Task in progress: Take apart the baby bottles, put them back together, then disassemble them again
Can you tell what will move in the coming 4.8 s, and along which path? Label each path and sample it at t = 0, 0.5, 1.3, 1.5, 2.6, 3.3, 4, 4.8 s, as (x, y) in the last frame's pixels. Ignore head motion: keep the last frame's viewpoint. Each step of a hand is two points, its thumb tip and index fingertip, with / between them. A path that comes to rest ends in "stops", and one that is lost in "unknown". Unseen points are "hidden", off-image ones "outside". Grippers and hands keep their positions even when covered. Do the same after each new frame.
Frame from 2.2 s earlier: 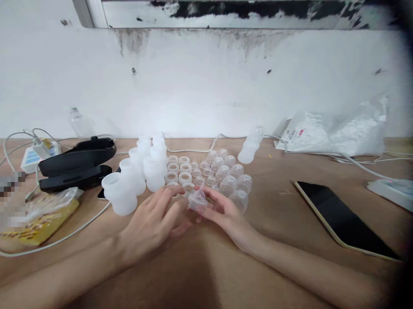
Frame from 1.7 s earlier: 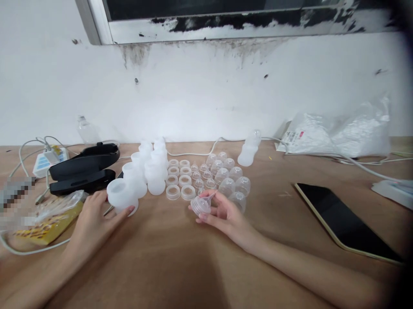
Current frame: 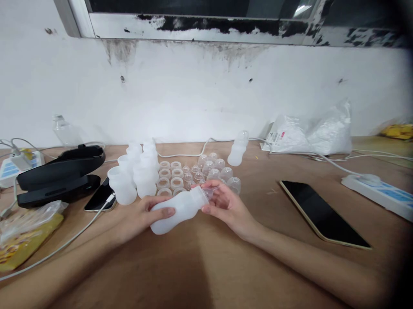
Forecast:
frosted white baby bottle body: (177, 211) (178, 206) (177, 205) (178, 205) (178, 209) (170, 201) (166, 201) (170, 207)
clear nipple with screw collar: (205, 197) (204, 195) (204, 196) (205, 196) (205, 201) (189, 180) (184, 177) (190, 186)
clear dome bottle cap: hidden hidden hidden hidden hidden (227, 203) (201, 196) (213, 177)
left hand: (176, 208)/(182, 207) (180, 223)/(179, 192) (179, 216)/(179, 196) (177, 219)/(175, 190) (177, 223)/(179, 196) (172, 203)/(173, 195) (165, 195)/(168, 192) (173, 200)/(173, 198)
right hand: (201, 208)/(204, 190) (201, 206)/(206, 188) (202, 208)/(207, 191) (202, 208)/(207, 190) (201, 215)/(206, 195) (228, 209)/(228, 190) (208, 191)/(203, 185) (214, 183)/(217, 165)

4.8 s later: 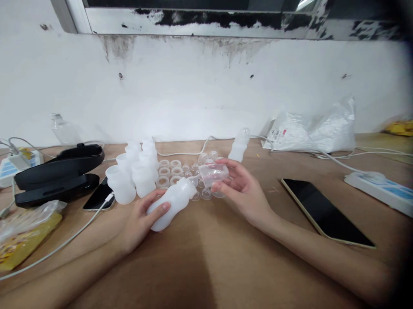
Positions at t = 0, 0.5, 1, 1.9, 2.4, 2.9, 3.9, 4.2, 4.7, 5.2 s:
frosted white baby bottle body: (169, 206) (170, 211) (173, 213) (198, 183) (249, 163) (247, 160) (243, 160) stops
clear nipple with screw collar: (190, 185) (195, 192) (197, 197) (236, 165) (256, 147) (255, 145) stops
clear dome bottle cap: (214, 175) (203, 188) (204, 191) (247, 160) (258, 143) (257, 141) stops
left hand: (172, 200)/(173, 197) (176, 206)/(177, 200) (178, 209)/(178, 204) (179, 222)/(177, 198) (182, 218)/(181, 203) (184, 217)/(182, 209) (179, 261)/(191, 214) (180, 261)/(192, 213) (181, 261)/(193, 213) (182, 235)/(186, 203)
right hand: (215, 181)/(217, 163) (206, 197)/(200, 174) (204, 201)/(197, 181) (222, 182)/(222, 160) (246, 158)/(258, 143) (243, 159)/(255, 143) (203, 253)/(190, 216) (202, 253)/(189, 216) unknown

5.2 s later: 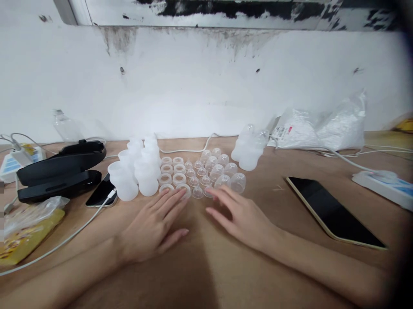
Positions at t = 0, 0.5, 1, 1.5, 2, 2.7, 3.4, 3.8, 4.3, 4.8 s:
translucent screw collar ring: (183, 191) (182, 206) (181, 215) (177, 204) (185, 203) (185, 204) (191, 210) (189, 203) (189, 205) (188, 206)
clear silicone nipple: (208, 191) (210, 190) (203, 216) (200, 199) (200, 192) (189, 203) (192, 209) (189, 207) (190, 210) (189, 205)
left hand: (185, 233)/(189, 201) (185, 226)/(191, 213) (182, 222)/(187, 205) (178, 214)/(171, 201) (186, 215)/(179, 200) (188, 215)/(181, 203) (192, 204)/(190, 206) (190, 206)/(186, 200) (190, 208)/(183, 203) (186, 210)/(183, 203)
right hand: (210, 210)/(204, 191) (212, 186)/(210, 187) (201, 222)/(200, 214) (200, 206)/(194, 195) (205, 197)/(196, 184) (197, 212)/(188, 207) (192, 202)/(192, 205) (192, 207)/(192, 198) (193, 210)/(195, 203) (194, 212)/(194, 203)

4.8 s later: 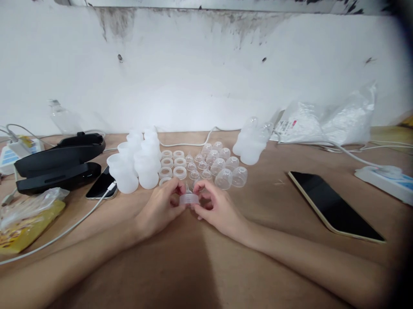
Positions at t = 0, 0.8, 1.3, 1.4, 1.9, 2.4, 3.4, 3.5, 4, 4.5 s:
translucent screw collar ring: (189, 199) (193, 196) (193, 201) (193, 201) (194, 202) (192, 203) (193, 196) (193, 196) (194, 195) (204, 193)
clear silicone nipple: (190, 197) (194, 198) (194, 204) (193, 204) (194, 205) (192, 205) (196, 192) (196, 192) (197, 190) (206, 191)
frosted white baby bottle body: (147, 171) (147, 171) (147, 171) (147, 171) (147, 171) (147, 171) (147, 171) (147, 171) (149, 184) (184, 195)
left hand: (187, 203)/(184, 196) (193, 197)/(188, 193) (190, 199)/(188, 201) (190, 198)/(188, 200) (188, 199)/(187, 201) (186, 202)/(185, 204) (157, 167)/(143, 145) (151, 169)/(139, 150) (156, 182)/(150, 162) (194, 217)/(193, 199)
right hand: (195, 205)/(195, 196) (195, 193)/(194, 191) (197, 197)/(197, 199) (197, 196)/(198, 199) (197, 197)/(195, 197) (194, 200)/(193, 198) (198, 193)/(196, 180) (198, 193)/(196, 180) (199, 191)/(197, 180) (208, 186)/(200, 179)

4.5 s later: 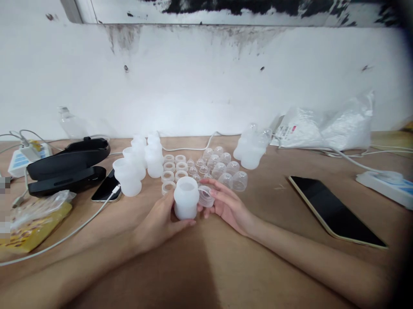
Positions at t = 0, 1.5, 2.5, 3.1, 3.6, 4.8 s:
clear silicone nipple: (208, 195) (217, 193) (218, 193) (218, 194) (219, 196) (219, 199)
left hand: (196, 220)/(195, 202) (172, 193)/(179, 206) (178, 207)/(182, 190) (178, 209)/(180, 192) (178, 202)/(181, 193) (182, 216)/(186, 191)
right hand: (209, 190)/(202, 183) (209, 208)/(209, 186) (207, 204)/(206, 186) (208, 204)/(207, 186) (208, 206)/(206, 186) (205, 212)/(204, 190)

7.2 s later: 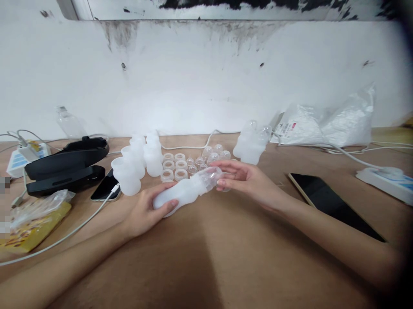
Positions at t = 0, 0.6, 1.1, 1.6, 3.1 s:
translucent screw collar ring: (199, 184) (200, 185) (203, 189) (286, 131) (279, 140)
clear silicone nipple: (206, 179) (208, 181) (211, 184) (301, 121) (285, 132)
frosted white baby bottle body: (177, 196) (178, 197) (181, 199) (253, 157) (267, 159)
clear dome bottle cap: (210, 178) (210, 181) (212, 184) (306, 119) (285, 132)
left hand: (177, 200)/(179, 187) (176, 203)/(181, 185) (179, 206)/(183, 188) (181, 213)/(184, 184) (188, 221)/(195, 197)
right hand: (218, 181)/(210, 165) (216, 186)/(209, 170) (215, 194)/(208, 176) (297, 119)/(289, 115) (265, 140)/(276, 120)

